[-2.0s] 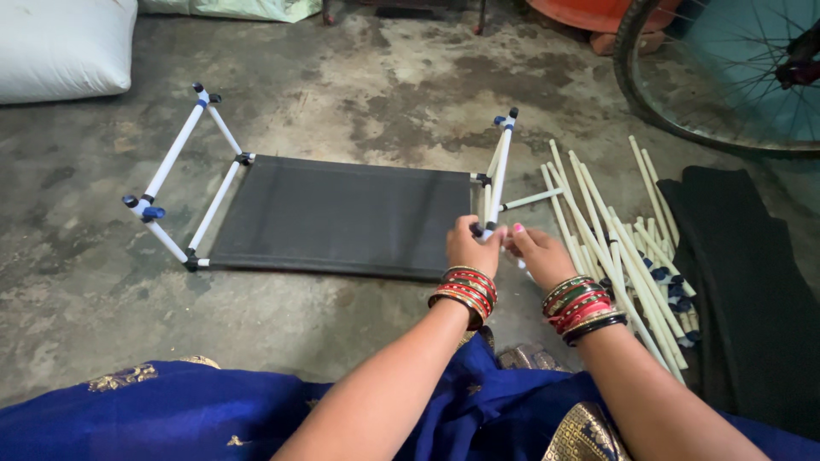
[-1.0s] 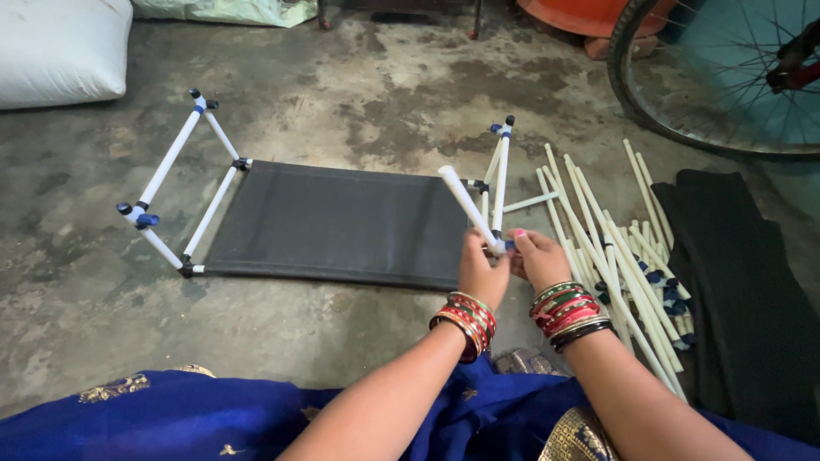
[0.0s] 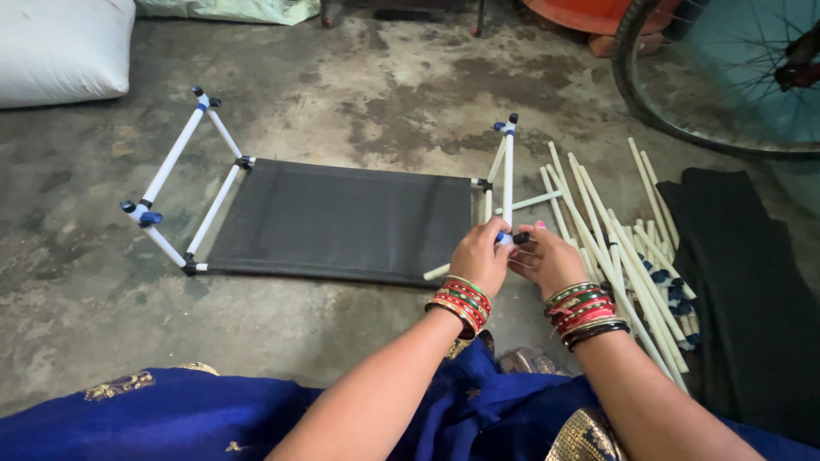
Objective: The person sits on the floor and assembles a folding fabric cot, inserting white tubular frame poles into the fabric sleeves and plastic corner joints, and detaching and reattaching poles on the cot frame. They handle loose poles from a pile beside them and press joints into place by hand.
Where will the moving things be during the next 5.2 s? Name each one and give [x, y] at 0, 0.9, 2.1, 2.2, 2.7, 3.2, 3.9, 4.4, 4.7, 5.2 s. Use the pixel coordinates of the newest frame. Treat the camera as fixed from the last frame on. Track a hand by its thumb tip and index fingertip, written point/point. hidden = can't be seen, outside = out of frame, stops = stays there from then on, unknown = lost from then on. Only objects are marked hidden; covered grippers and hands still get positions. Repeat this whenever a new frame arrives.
short white pole: [448, 268] [540, 266] [469, 226] [455, 239] [474, 274] [506, 281] [562, 293] [562, 293] [562, 293] [543, 322]
blue and white corner joint: [507, 238] [482, 245] [516, 245] [508, 249] [517, 257] [532, 256] [553, 255] [552, 261] [550, 275] [578, 270]
white crossbar pole: [509, 182] [509, 182] [509, 182] [509, 182] [509, 182] [551, 189] [536, 191] [534, 195] [534, 200] [546, 192]
left hand: [509, 245]/[505, 228] [482, 235]/[481, 240] [500, 232]/[496, 231] [482, 234]/[484, 237] [502, 249]/[509, 290] [538, 224]/[530, 231] [542, 217]/[544, 216] [546, 227]/[545, 224] [544, 232]/[544, 231] [503, 332]/[512, 320]
right hand: [540, 223]/[518, 230] [547, 216]/[539, 216] [537, 222]/[527, 232] [538, 220]/[524, 233] [524, 236]/[516, 232] [557, 250]/[562, 232] [573, 239]/[554, 248] [561, 251]/[552, 246] [553, 256]/[549, 258] [574, 244]/[572, 251]

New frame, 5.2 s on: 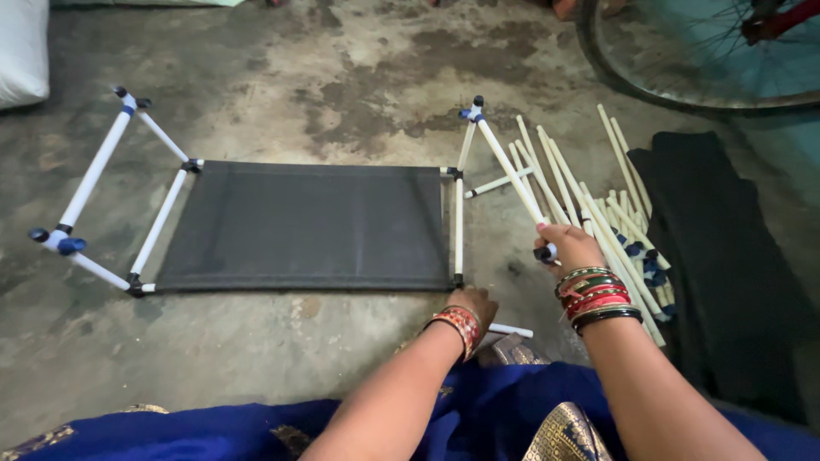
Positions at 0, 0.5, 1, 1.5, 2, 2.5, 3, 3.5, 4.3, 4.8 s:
short white pole: [502, 329] [537, 264] [589, 250] hidden hidden hidden hidden hidden hidden hidden
blue and white corner joint: [548, 252] [551, 255] [551, 255] [550, 255] [550, 258] [580, 254] hidden hidden hidden hidden
white crossbar pole: [510, 173] [515, 179] [515, 179] [512, 185] [511, 189] [513, 189] [513, 188] [507, 178] [502, 197] [501, 204]
left hand: [479, 321]/[488, 308] [501, 272]/[512, 269] [522, 224]/[524, 223] [539, 225]/[535, 225] [536, 226]/[537, 225] [534, 227]/[534, 226] [532, 226]/[533, 224] [523, 221]/[521, 216] [523, 217]/[505, 216] [512, 212]/[506, 217]
right hand: [543, 226]/[542, 233] [543, 283]/[556, 269] [594, 278]/[606, 279] [531, 254]/[537, 264] [541, 269]/[551, 261] [558, 263]/[568, 268] [585, 270]/[593, 284] [535, 228]/[523, 232] [518, 263]/[515, 260] [517, 254]/[510, 260]

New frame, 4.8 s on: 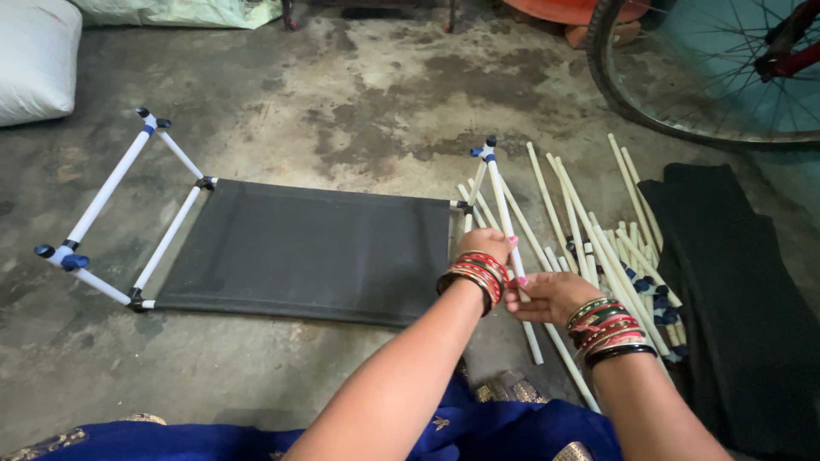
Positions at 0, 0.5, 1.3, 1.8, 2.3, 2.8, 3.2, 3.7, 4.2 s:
white crossbar pole: [507, 228] [509, 230] [511, 234] [518, 241] [600, 278] [597, 279] hidden hidden hidden
short white pole: [102, 286] [102, 286] [102, 286] [102, 286] [102, 286] [102, 286] [102, 286] [102, 286] [114, 262]
left hand: [518, 237]/[512, 241] [518, 233]/[517, 242] [509, 230]/[514, 234] [518, 243]/[525, 245] [527, 270]/[532, 268] [515, 279]/[521, 276] [430, 241]/[434, 240] [155, 251]/[141, 254] [131, 270]/[121, 260]
right hand: [522, 279]/[515, 285] [520, 275]/[511, 281] [517, 275]/[509, 280] [534, 277]/[527, 281] [601, 319]/[612, 307] [595, 328]/[612, 315] [510, 265]/[524, 242] [348, 272]/[346, 233] [310, 272]/[305, 236]

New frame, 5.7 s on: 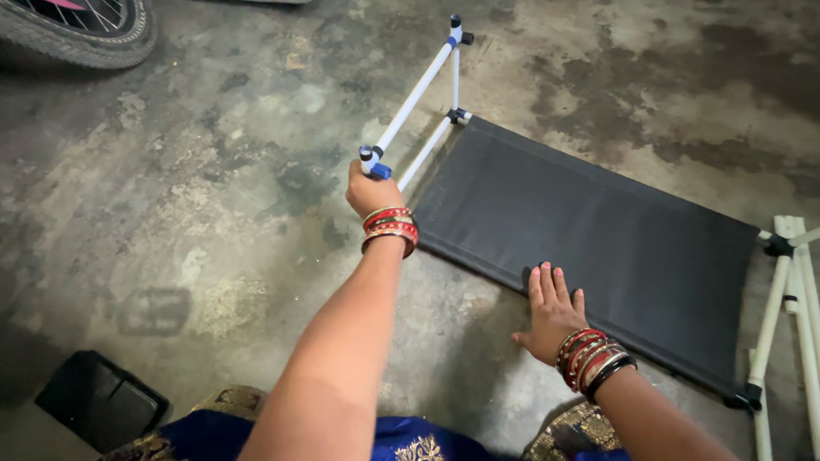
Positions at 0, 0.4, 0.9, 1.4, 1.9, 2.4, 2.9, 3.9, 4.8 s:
short white pole: [375, 188] [377, 190] [375, 194] [370, 195] [390, 196] [390, 186] [394, 195] [400, 176] [397, 170]
blue and white corner joint: [373, 163] [373, 163] [373, 163] [373, 163] [396, 164] [392, 155] [398, 155] [412, 156] [407, 148]
left hand: [375, 166]/[375, 162] [391, 181]/[384, 170] [380, 205]/[373, 199] [370, 207]/[375, 198] [394, 214]/[385, 204] [396, 215]/[388, 202] [399, 217]/[394, 202] stops
right hand: [516, 335]/[537, 267] [511, 334]/[534, 267] [512, 339]/[533, 269] [510, 335]/[532, 268] [435, 243]/[451, 207] [361, 153]/[373, 178] [369, 149]/[386, 178] [389, 149]/[388, 166] [378, 147]/[386, 169]

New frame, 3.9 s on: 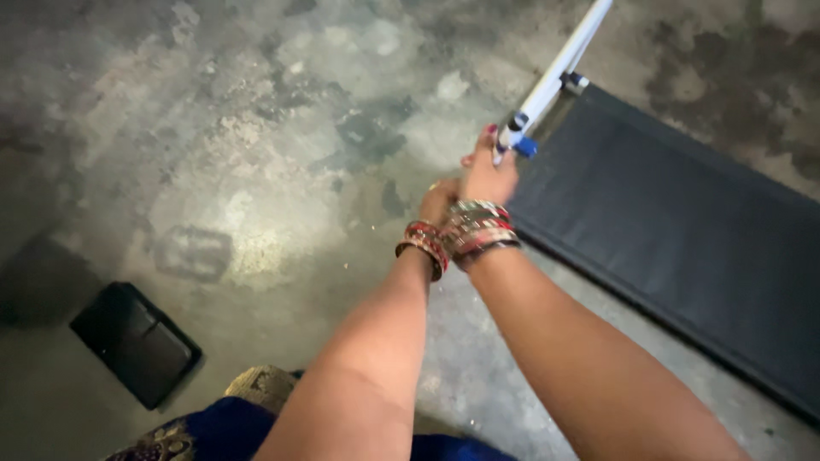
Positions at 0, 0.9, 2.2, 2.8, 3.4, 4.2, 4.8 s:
short white pole: [496, 158] [492, 149] [779, 193] [550, 153] outside outside outside
blue and white corner joint: [515, 136] [508, 125] [610, 197] [600, 241] outside outside outside
white crossbar pole: [564, 60] [564, 60] [627, 108] [614, 123] stops
left hand: [472, 193]/[474, 185] [476, 199]/[473, 187] [629, 185]/[603, 166] [571, 209]/[598, 223] outside outside outside
right hand: [489, 123]/[480, 143] [473, 119]/[476, 146] [737, 225]/[727, 197] [650, 245]/[678, 208] outside outside outside

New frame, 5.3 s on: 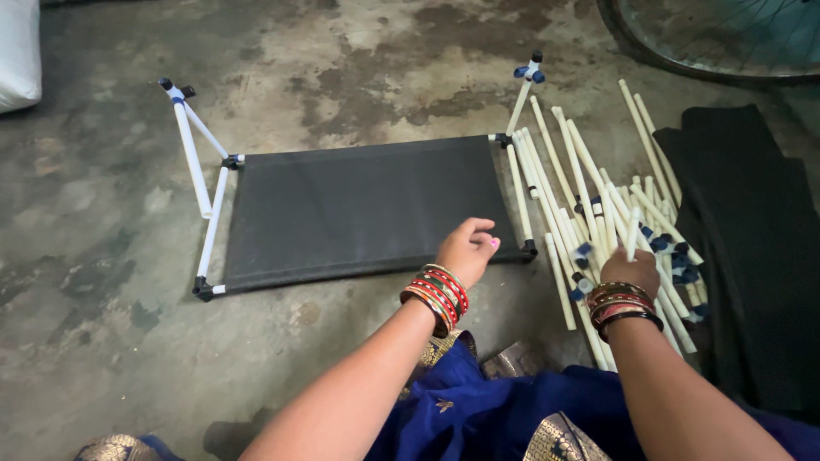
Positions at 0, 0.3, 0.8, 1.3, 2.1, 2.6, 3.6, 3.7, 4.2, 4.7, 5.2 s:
short white pole: [632, 236] [608, 229] hidden hidden hidden hidden hidden hidden hidden hidden hidden
white crossbar pole: [193, 160] [193, 160] [193, 160] [165, 167] [167, 177] [172, 178] [142, 187] [147, 212] [329, 195] [551, 174] [608, 233]
left hand: [495, 240]/[490, 225] [456, 221]/[449, 209] [285, 200]/[269, 195] [171, 215]/[146, 214] [139, 225]/[155, 233] [147, 230]/[157, 240] [126, 248]/[169, 252] [129, 246]/[172, 254] [287, 206]/[282, 209] [383, 211]/[367, 165] [400, 224]/[393, 187]
right hand: [618, 252]/[630, 258] [622, 269]/[632, 254] [452, 205]/[456, 178] [278, 213]/[270, 185] [273, 218]/[268, 193] [280, 215]/[276, 191] [290, 212]/[286, 189] [290, 212]/[287, 189] [385, 200]/[374, 165] [569, 233]/[574, 227] [609, 277]/[622, 257]

